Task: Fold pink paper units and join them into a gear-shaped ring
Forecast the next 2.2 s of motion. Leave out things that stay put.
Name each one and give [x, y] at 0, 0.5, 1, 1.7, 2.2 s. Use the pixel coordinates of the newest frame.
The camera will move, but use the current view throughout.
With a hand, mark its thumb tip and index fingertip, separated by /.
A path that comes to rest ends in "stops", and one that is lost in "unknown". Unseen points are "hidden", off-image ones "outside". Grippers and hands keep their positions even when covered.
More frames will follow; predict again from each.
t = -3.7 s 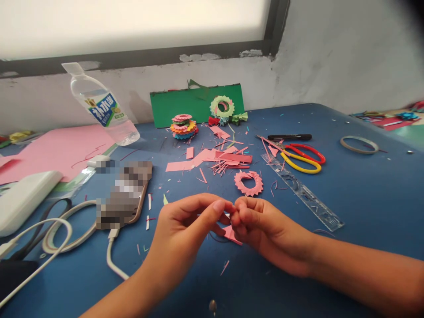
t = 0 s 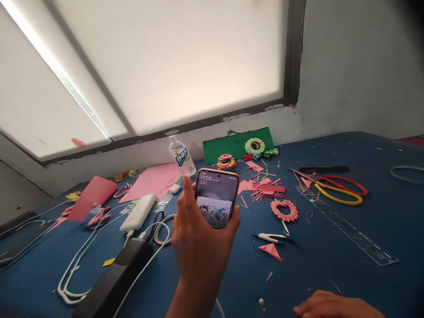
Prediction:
smartphone: [215, 205] [236, 244] [238, 255] [241, 259] [241, 260]
white phone charging cable: [219, 308] outside outside outside outside
left hand: [233, 205]/[184, 175] [255, 230]/[199, 199] [200, 220]/[210, 209] [213, 232]/[209, 212] [214, 233]/[210, 215]

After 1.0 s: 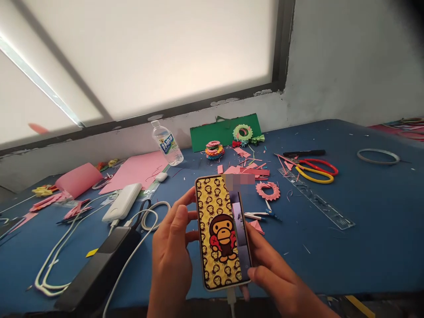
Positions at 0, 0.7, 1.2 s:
left hand: [185, 201]/[196, 191] [199, 211]/[195, 194] [199, 213]/[196, 197]
right hand: [244, 270]/[230, 219] [233, 283]/[230, 224] [243, 253]/[228, 232]

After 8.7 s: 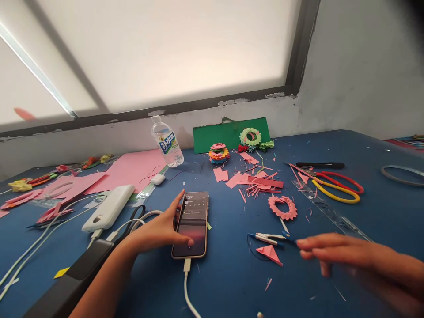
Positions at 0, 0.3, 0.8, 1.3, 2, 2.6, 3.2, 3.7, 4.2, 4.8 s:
smartphone: [191, 224] [191, 224] [190, 226] [190, 225] [191, 224] [193, 225] [191, 219] [190, 219] [188, 212] [184, 214]
white phone charging cable: [186, 294] [186, 294] [186, 294] [186, 294] [186, 294] [185, 287] [178, 282] [176, 283] [169, 273] [178, 266]
white and blue drawing compass: [272, 238] [272, 238] [272, 238] [272, 238] [272, 238] [269, 236] [267, 236] [270, 230] [281, 218] [282, 220]
left hand: [193, 239]/[184, 191] [193, 208]/[186, 193] [192, 199]/[189, 198] [197, 191]/[189, 200] [202, 194]/[188, 202] [209, 213]/[187, 199] [203, 212]/[182, 191] [203, 205]/[182, 189] [199, 200]/[182, 187] [261, 254]/[262, 254]
right hand: [337, 248]/[314, 248] [303, 208]/[284, 204] [306, 207]/[290, 210] [306, 214]/[291, 217] [304, 218]/[287, 224] [297, 241]/[276, 242] [288, 236]/[270, 238] [287, 231]/[271, 231] [288, 221]/[274, 219] [280, 258]/[278, 251]

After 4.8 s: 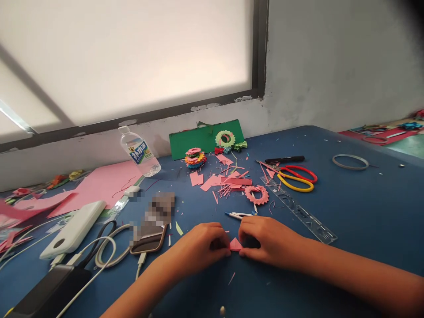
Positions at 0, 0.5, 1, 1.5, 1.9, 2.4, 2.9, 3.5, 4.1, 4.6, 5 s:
small folded pink paper unit: [235, 245] [235, 242] [234, 243] [234, 244] [234, 245] [233, 238] [222, 227] [226, 230] [233, 229] [235, 218] [246, 190]
left hand: [226, 251]/[228, 251] [230, 247]/[229, 253] [232, 245]/[231, 246] [236, 247]/[236, 245] [236, 247]/[237, 242] [236, 244]/[238, 233] [224, 231]/[222, 236] [231, 239]/[233, 239] [235, 233]/[237, 238] [232, 223]/[236, 223] [239, 213]/[238, 208]
right hand: [244, 251]/[242, 245] [243, 248]/[245, 249] [238, 244]/[244, 244] [238, 246]/[237, 243] [238, 248]/[234, 240] [235, 237]/[238, 245] [224, 229]/[226, 238] [231, 236]/[234, 244] [233, 227]/[233, 228] [234, 219]/[237, 222] [246, 193]/[248, 187]

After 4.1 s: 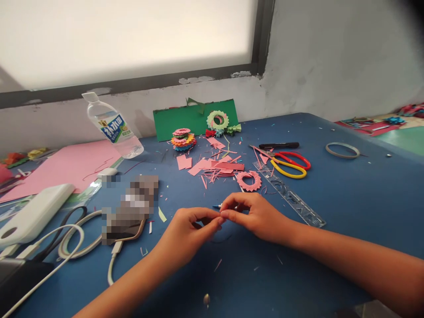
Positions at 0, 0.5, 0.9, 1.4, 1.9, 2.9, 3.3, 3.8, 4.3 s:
small folded pink paper unit: [222, 216] [225, 205] [238, 175] [260, 149] [237, 186] [229, 201] [229, 206] [226, 209] [231, 214]
pink gear-shaped paper ring: [248, 181] [248, 181] [248, 181] [249, 182] [232, 206] [223, 212] [222, 215] [224, 215] [228, 222]
left hand: [224, 220]/[226, 226] [221, 210]/[226, 209] [229, 200]/[228, 194] [249, 171]/[246, 166] [224, 200]/[228, 192] [214, 216]/[220, 209] [214, 217]/[222, 211] [219, 218]/[227, 211] [224, 222]/[234, 215]
right hand: [222, 214]/[222, 215] [224, 206]/[227, 209] [239, 177]/[241, 171] [259, 150]/[262, 149] [241, 189]/[238, 187] [238, 202]/[230, 203] [240, 208]/[230, 209] [236, 213]/[228, 210] [237, 217]/[233, 217]

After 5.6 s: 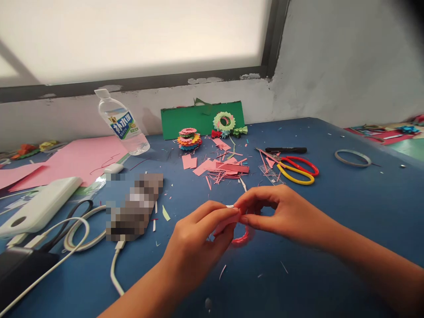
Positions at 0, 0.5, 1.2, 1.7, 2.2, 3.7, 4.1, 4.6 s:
small folded pink paper unit: [238, 215] [240, 218] [236, 211] [239, 215] [234, 235] [235, 236] [236, 233] [236, 228]
pink gear-shaped paper ring: [234, 231] [237, 234] [240, 231] [235, 226] [234, 216] [232, 218] [231, 215] [234, 221]
left hand: [230, 223]/[244, 217] [233, 224]/[242, 218] [232, 223]/[243, 211] [231, 223]/[242, 216] [228, 230]/[231, 245] [228, 237]/[236, 243] [224, 240]/[234, 242] [224, 231]/[233, 234]
right hand: [241, 220]/[235, 214] [241, 224]/[234, 215] [236, 219]/[237, 204] [240, 229]/[240, 210] [243, 235]/[237, 232] [241, 230]/[241, 237] [249, 227]/[257, 247] [243, 227]/[241, 226]

